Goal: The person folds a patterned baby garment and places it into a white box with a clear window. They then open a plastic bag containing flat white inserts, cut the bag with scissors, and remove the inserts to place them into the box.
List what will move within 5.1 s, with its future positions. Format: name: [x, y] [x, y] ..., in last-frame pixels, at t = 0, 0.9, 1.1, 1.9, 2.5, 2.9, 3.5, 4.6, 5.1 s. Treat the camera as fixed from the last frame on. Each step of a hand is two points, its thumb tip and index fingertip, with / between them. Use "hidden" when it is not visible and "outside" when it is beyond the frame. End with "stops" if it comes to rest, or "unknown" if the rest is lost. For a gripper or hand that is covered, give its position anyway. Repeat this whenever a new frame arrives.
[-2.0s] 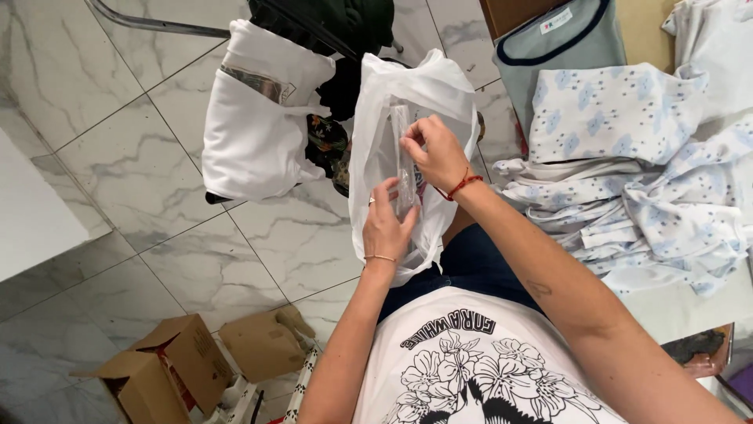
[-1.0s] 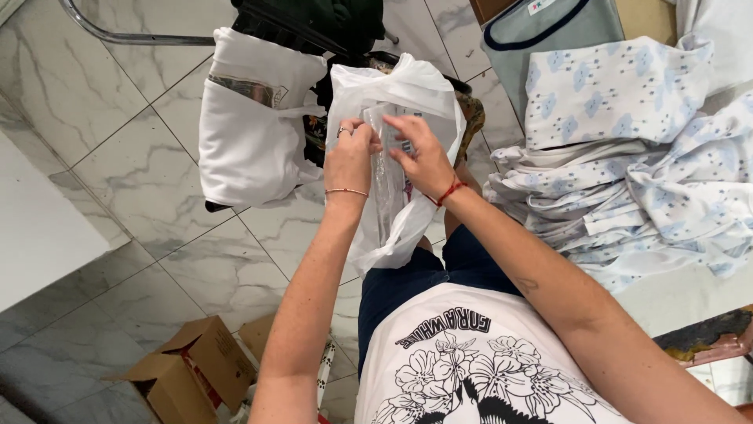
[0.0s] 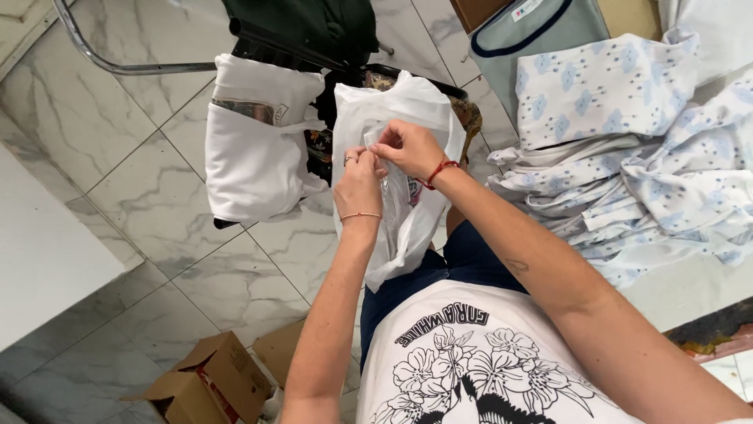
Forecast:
white plastic bag: [398, 171] [392, 177] [390, 175] [390, 169] [371, 187] [388, 201] [392, 191] [390, 197] [391, 202]
stack of flat white inserts: [388, 188] [398, 182] [396, 183] [392, 183] [385, 197] [400, 202] [411, 195] stops
red-handled scissors: hidden hidden hidden hidden [456, 323] [447, 327] [455, 314] [444, 305] [445, 304]
left hand: [388, 174]/[376, 172] [415, 257]/[401, 234] [414, 252]/[404, 251] [401, 251]/[396, 253] [395, 256]/[387, 259] [414, 262]/[406, 262] [424, 260]/[417, 262] [419, 260]/[413, 258] [419, 266]/[415, 264]
right hand: [374, 146]/[382, 143] outside unknown

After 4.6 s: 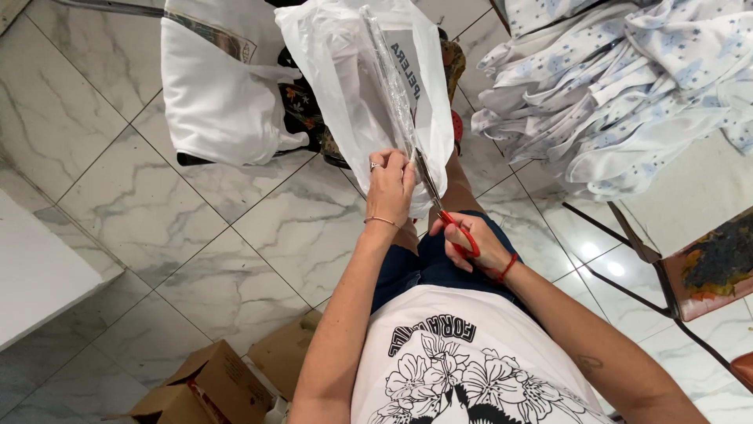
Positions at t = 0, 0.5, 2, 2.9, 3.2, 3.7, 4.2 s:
white plastic bag: [371, 92] [372, 90] [379, 62] [367, 67] [376, 57] [371, 37] [361, 50]
stack of flat white inserts: [391, 88] [391, 83] [386, 68] [358, 68] [369, 58] [357, 41] [355, 66]
red-handled scissors: [445, 216] [445, 213] [422, 132] [397, 113] [407, 96] [398, 78] [387, 67]
left hand: [411, 166]/[405, 167] [412, 165]/[407, 167] [403, 117]/[392, 113] [383, 122]/[362, 83] [381, 69]/[369, 67] [375, 61]/[367, 67] [354, 75]/[349, 82]
right hand: [444, 223]/[433, 232] [441, 226]/[432, 229] [414, 138]/[418, 161] [385, 128]/[396, 137] [399, 107]/[409, 126] [390, 87]/[400, 104] [380, 78]/[387, 96]

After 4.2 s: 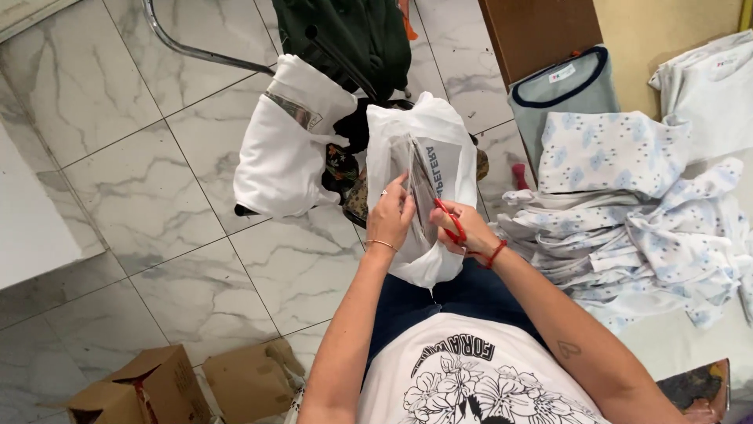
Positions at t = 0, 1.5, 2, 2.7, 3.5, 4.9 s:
white plastic bag: [421, 183] [419, 189] [417, 200] [400, 210] [401, 205] [415, 205]
stack of flat white inserts: [413, 192] [408, 193] [411, 212] [408, 210] [409, 208] [422, 209]
red-handled scissors: [440, 205] [597, 132] stops
left hand: [411, 200]/[404, 202] [420, 251]/[392, 208] [420, 268]/[421, 272] [421, 268]/[418, 277] [423, 273]/[426, 273] [436, 272]/[425, 267]
right hand: [431, 210]/[431, 219] [414, 198]/[429, 170] [410, 197]/[421, 173] [435, 273]/[427, 263] [442, 262]/[446, 266] [416, 251]/[445, 238]

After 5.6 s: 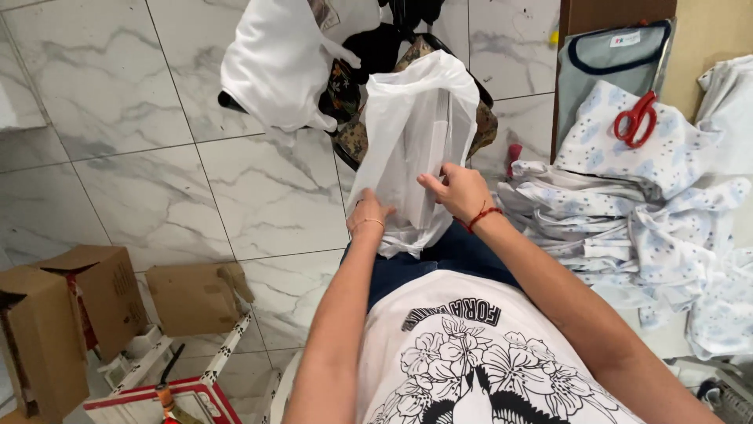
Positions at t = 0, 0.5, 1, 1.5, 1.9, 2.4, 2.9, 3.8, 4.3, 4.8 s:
white plastic bag: [414, 151] [419, 141] [415, 139] [411, 143] [406, 142] [410, 141] [408, 143] [401, 143] [399, 145] [413, 142]
stack of flat white inserts: [426, 155] [432, 142] [424, 144] [420, 146] [417, 146] [421, 144] [419, 144] [412, 144] [415, 151] [425, 143]
left hand: [391, 207]/[377, 199] [436, 170]/[426, 147] [412, 160]/[416, 155] [402, 159]/[400, 145] [416, 160]/[410, 155] [403, 161]/[409, 144] [418, 167]/[412, 155] [401, 160]/[392, 165] [404, 178]/[393, 183] [431, 173]/[416, 155]
right hand: [423, 175]/[441, 183] [433, 152]/[438, 174] [429, 152]/[434, 173] [425, 152]/[432, 173] [420, 152]/[428, 173] [424, 153]/[430, 175] [425, 154]/[432, 172] [411, 153]/[427, 156] [417, 90]/[428, 70] [428, 104]/[442, 62]

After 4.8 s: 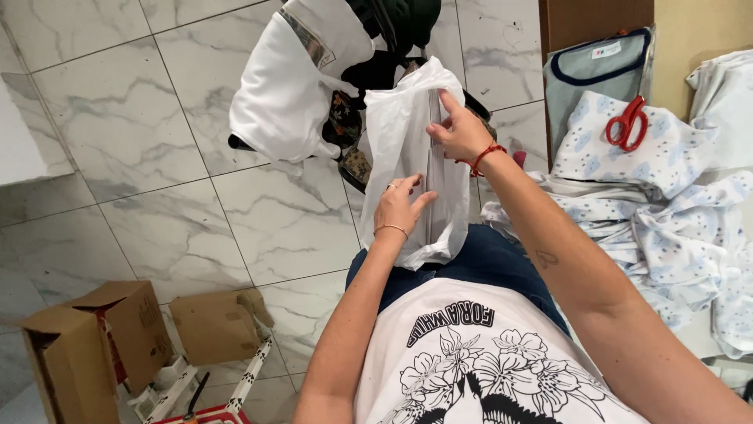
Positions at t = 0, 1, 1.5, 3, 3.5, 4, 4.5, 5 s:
white plastic bag: [414, 165] [404, 161] [402, 162] [395, 163] [393, 160] [392, 157] [416, 136] [419, 139]
stack of flat white inserts: [426, 165] [416, 162] [414, 163] [404, 163] [408, 157] [408, 158] [430, 146] [439, 144]
left hand: [434, 193]/[419, 177] [416, 191]/[396, 180] [415, 187]/[396, 178] [395, 178]/[391, 186] [399, 168]/[393, 178] [396, 164]/[392, 176] [417, 168]/[399, 161] [414, 166]/[415, 179]
right hand: [425, 130]/[435, 90] [417, 127]/[425, 106] [414, 128]/[424, 107] [408, 145]/[414, 101] [401, 152]/[407, 111] [406, 175]/[410, 127] [445, 156]/[442, 121] [450, 169]/[479, 114]

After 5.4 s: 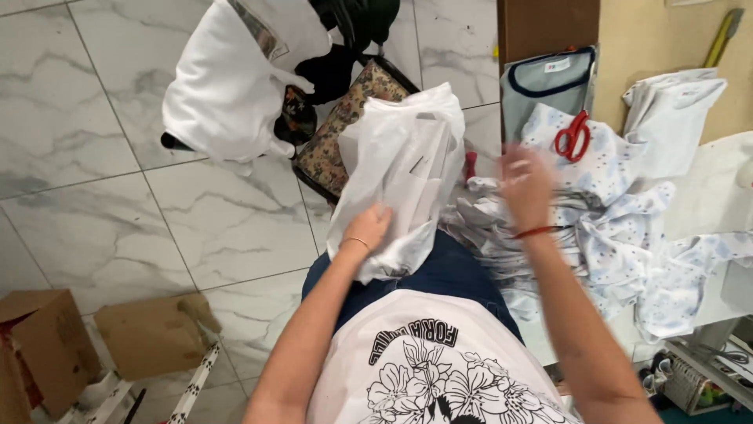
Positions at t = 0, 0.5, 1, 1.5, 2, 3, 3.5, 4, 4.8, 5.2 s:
white plastic bag: [398, 179] [403, 177] [395, 176] [378, 173] [380, 177] [394, 169] [376, 177] [364, 181] [360, 172] [355, 176]
stack of flat white inserts: [414, 177] [420, 181] [417, 185] [403, 188] [405, 202] [413, 182] [398, 202] [384, 190] [372, 167] [369, 171]
red-handled scissors: [576, 130] [591, 137] [461, 246] [403, 210] [385, 194] [566, 134] stops
left hand: [389, 208]/[382, 216] [384, 213]/[385, 199] [395, 218]/[391, 216] [392, 223]/[386, 223] [384, 215]/[375, 211] [375, 209]/[365, 209] [315, 236]/[318, 234] [378, 237]/[372, 211] [331, 205]/[344, 194] [370, 226]/[354, 192]
right hand: [501, 170]/[500, 154] [585, 146]/[587, 130] [463, 238]/[476, 278] [398, 213]/[431, 232] [380, 196]/[412, 212] [467, 143]/[492, 116] [435, 159]/[487, 119] [392, 151]/[428, 94] [375, 178]/[381, 153] [371, 178]/[377, 153]

